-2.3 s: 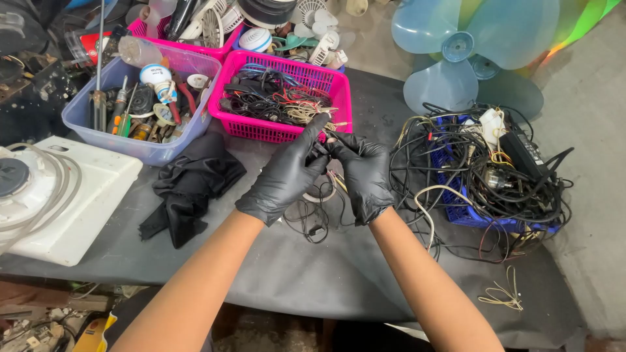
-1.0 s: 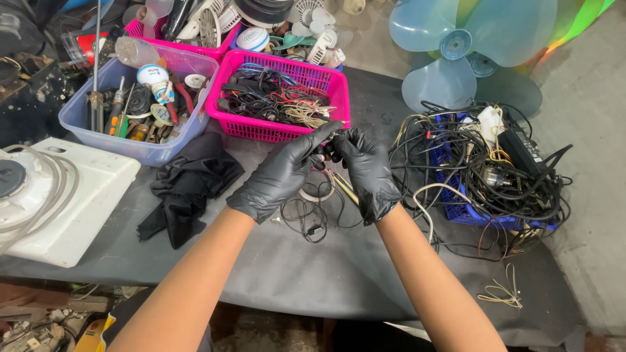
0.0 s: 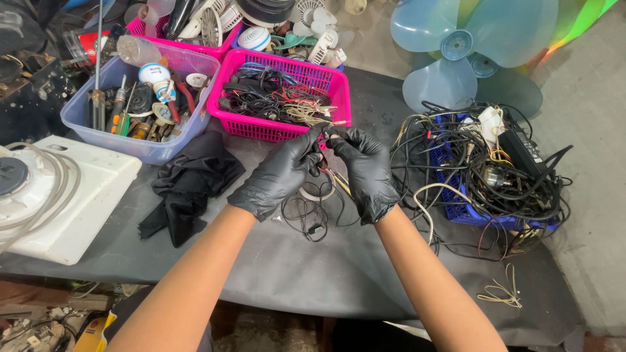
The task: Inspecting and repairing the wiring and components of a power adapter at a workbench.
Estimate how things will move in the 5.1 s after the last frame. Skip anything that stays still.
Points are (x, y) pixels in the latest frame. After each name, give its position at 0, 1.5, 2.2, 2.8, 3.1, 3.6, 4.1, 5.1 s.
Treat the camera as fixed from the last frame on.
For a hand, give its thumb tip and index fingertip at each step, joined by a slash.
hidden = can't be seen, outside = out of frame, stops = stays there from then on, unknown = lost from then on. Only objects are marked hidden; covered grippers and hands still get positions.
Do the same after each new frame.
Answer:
thin black cable: (323, 147) (319, 144) (318, 145) (319, 146) (314, 141) (300, 135) (298, 132) (291, 126)
left hand: (322, 155)/(331, 125) (322, 140)/(325, 137) (322, 144)/(326, 138) (313, 150)/(316, 145) (310, 142)/(312, 135) (293, 118)/(297, 114) (298, 113)/(305, 107) (284, 111)/(296, 110)
right hand: (331, 140)/(333, 135) (317, 136)/(320, 135) (317, 141)/(322, 135) (319, 138)/(321, 139) (317, 135)/(319, 124) (300, 145)/(302, 146) (300, 142)/(300, 148) (302, 162)/(308, 162)

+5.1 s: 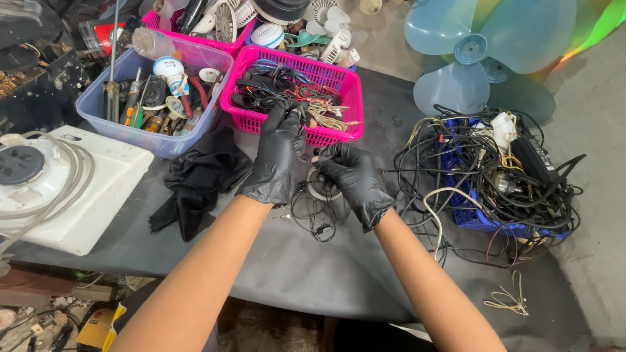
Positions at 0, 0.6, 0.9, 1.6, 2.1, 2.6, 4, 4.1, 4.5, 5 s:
thin black cable: (303, 125) (323, 135) (328, 144) (321, 144) (318, 142) (306, 140) (327, 148) (329, 146) stops
black cord with small plug: (316, 209) (317, 210) (316, 213) (316, 212) (315, 212) (315, 213) (320, 196) stops
left hand: (297, 110)/(309, 110) (318, 124)/(327, 127) (331, 144)/(330, 137) (323, 127)/(326, 130) (326, 130)/(337, 126) (301, 111)/(312, 115) (326, 140)/(331, 138) (329, 139)/(335, 136) (327, 133)/(334, 133) (331, 138)/(339, 123)
right hand: (313, 161)/(318, 162) (346, 150)/(349, 149) (354, 139)/(344, 137) (322, 155)/(320, 174) (310, 156)/(308, 177) (300, 169)/(298, 188) (338, 142)/(329, 151) (337, 142)/(329, 151) (326, 150)/(321, 154) (346, 136)/(341, 144)

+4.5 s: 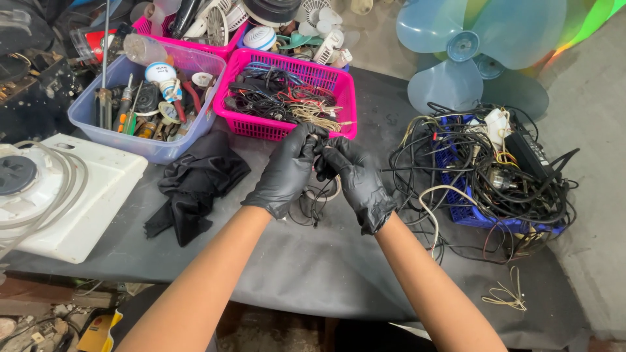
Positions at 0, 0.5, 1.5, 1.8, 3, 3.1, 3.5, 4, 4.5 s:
thin black cable: (318, 145) (322, 142) (313, 144) (309, 142) (303, 141) (304, 142) (313, 143) stops
left hand: (320, 133)/(328, 132) (324, 137)/(332, 123) (317, 130)/(325, 132) (305, 122)/(314, 126) (301, 116)/(306, 122) (298, 115)/(305, 128) (308, 121)/(319, 124) (308, 123)/(321, 137) (312, 113)/(328, 130)
right hand: (320, 150)/(315, 154) (340, 136)/(335, 143) (316, 150)/(309, 156) (315, 154)/(306, 157) (302, 167)/(303, 183) (308, 167)/(309, 178) (337, 141)/(335, 136) (303, 153)/(311, 125) (295, 155)/(295, 135)

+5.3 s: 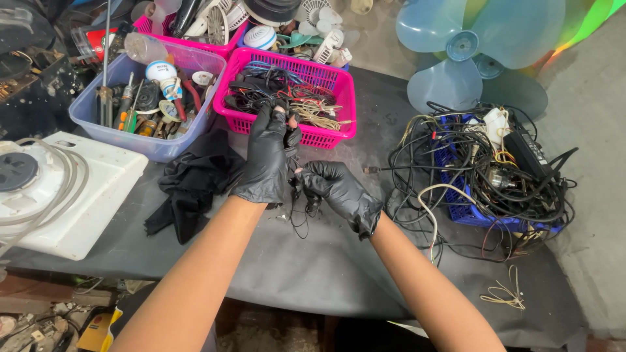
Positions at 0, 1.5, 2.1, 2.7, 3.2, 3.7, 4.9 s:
thin black cable: (291, 142) (312, 144) (322, 147) (324, 148) (310, 144) (298, 138) (289, 147)
black cord with small plug: (306, 203) (318, 197) (315, 194) (331, 175) (328, 194) (335, 190) (332, 201)
left hand: (281, 106)/(292, 115) (311, 121)/(322, 126) (328, 134)/(334, 139) (330, 148)/(337, 138) (306, 134)/(319, 125) (302, 112)/(308, 97) (292, 135)/(294, 115)
right hand: (298, 176)/(301, 191) (318, 169)/(319, 169) (335, 153)/(328, 152) (337, 141)/(336, 144) (327, 155)/(328, 155) (337, 150)/(344, 138) (344, 149)/(375, 117)

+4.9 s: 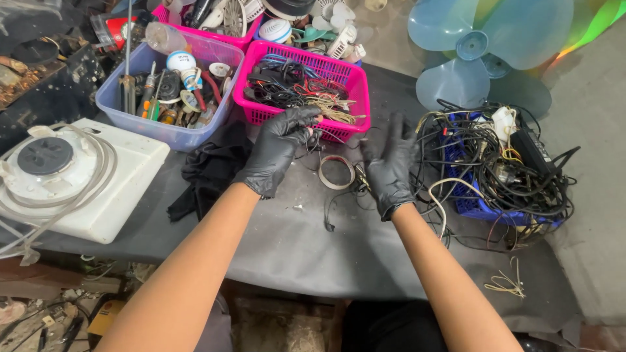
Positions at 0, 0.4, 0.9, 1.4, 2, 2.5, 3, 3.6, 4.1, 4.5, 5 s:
thin black cable: (313, 139) (330, 147) (327, 129) (346, 141) (350, 144) (346, 134) (326, 116) (351, 141) (338, 139) (302, 116) (295, 113)
left hand: (317, 127)/(319, 108) (330, 142)/(339, 124) (320, 119)/(326, 101) (351, 130)/(357, 114) (347, 135)/(359, 134) (339, 125)/(350, 116) (314, 124)/(321, 104) (354, 128)/(353, 123) (341, 115)/(347, 113) (288, 91)/(297, 98) (286, 86)/(297, 91)
right hand: (365, 142)/(395, 112) (354, 143)/(347, 143) (387, 143)/(380, 151) (349, 162)/(352, 145) (355, 161)/(361, 127) (370, 140)/(364, 142) (393, 134)/(393, 129) (347, 148)/(355, 139) (346, 158)/(342, 147) (389, 139)/(374, 143) (374, 151)/(380, 148)

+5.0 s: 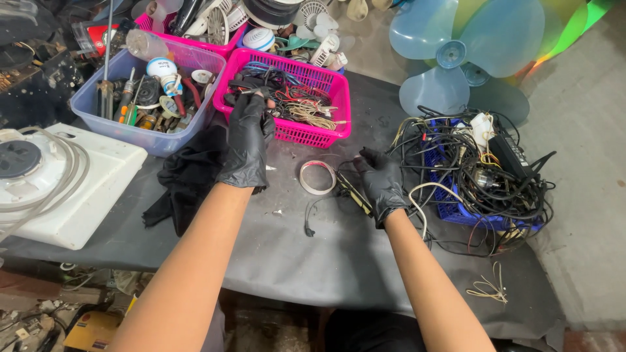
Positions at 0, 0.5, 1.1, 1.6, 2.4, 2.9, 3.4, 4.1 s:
thin black cable: (272, 117) (312, 143) (293, 127) (302, 135) (315, 147) (319, 145) (325, 152) (324, 152)
left hand: (260, 91)/(272, 96) (314, 114)/(324, 126) (321, 145)/(295, 123) (302, 131)/(303, 143) (314, 145)/(319, 145) (322, 139)/(325, 141) (332, 131)/(342, 124) (330, 136)/(346, 125)
right hand: (352, 156)/(359, 153) (298, 177)/(307, 141) (338, 152)/(340, 150) (376, 149)/(371, 151) (329, 148)/(344, 117) (345, 149)/(342, 165) (324, 170)/(320, 155) (330, 164)/(327, 168)

